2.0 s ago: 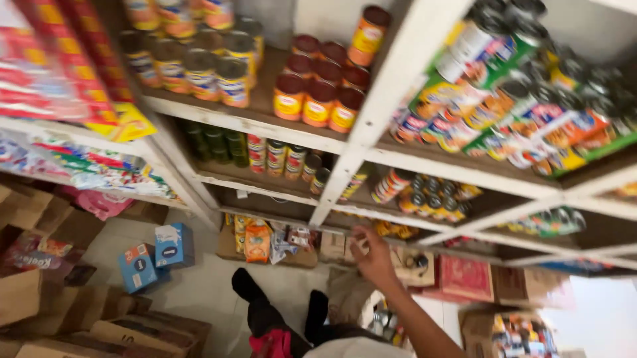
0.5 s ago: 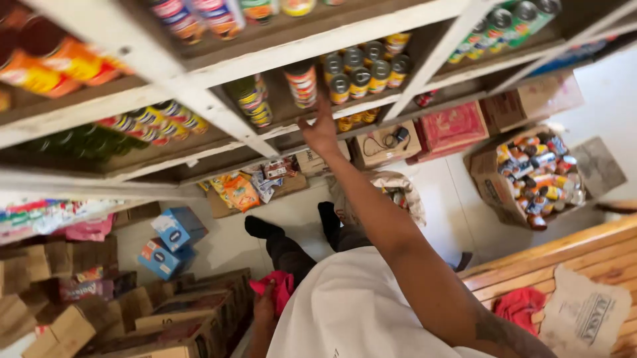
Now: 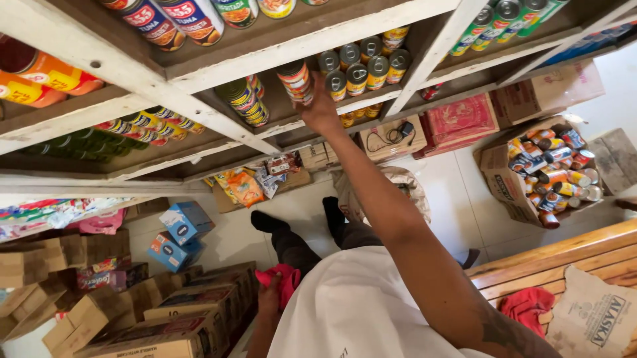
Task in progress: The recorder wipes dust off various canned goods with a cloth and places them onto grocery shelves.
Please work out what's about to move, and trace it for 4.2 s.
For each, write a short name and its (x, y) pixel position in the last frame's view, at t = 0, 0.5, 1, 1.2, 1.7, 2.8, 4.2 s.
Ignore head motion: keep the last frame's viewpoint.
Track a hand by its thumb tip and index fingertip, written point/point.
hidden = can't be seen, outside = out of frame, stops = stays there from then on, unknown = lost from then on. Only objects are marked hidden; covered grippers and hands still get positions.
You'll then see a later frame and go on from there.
right hand: (294, 103)/(313, 67) (272, 123)/(277, 95) (257, 111)/(261, 70) (253, 110)/(257, 71) (264, 115)/(258, 75) (298, 118)/(307, 93) (307, 83)/(307, 51)

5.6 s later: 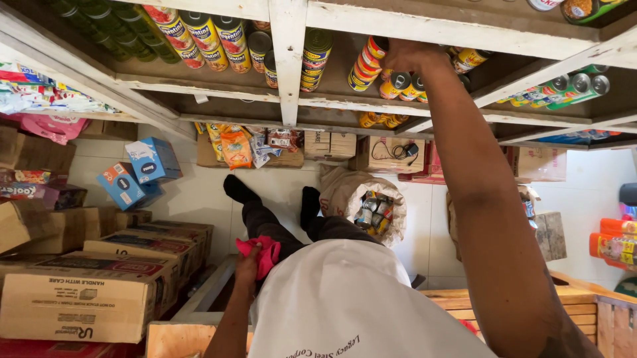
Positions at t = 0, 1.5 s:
right hand: (384, 66)/(384, 31) (353, 63)/(377, 50)

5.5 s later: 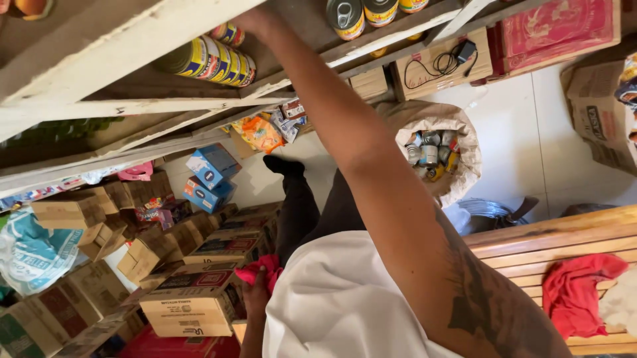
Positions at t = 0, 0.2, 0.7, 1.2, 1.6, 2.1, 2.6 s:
right hand: (218, 18)/(217, 7) (216, 30)/(212, 27) (217, 31)/(212, 26) (241, 35)/(235, 4) (246, 47)/(236, 9) (242, 23)/(238, 7) (246, 35)/(242, 21)

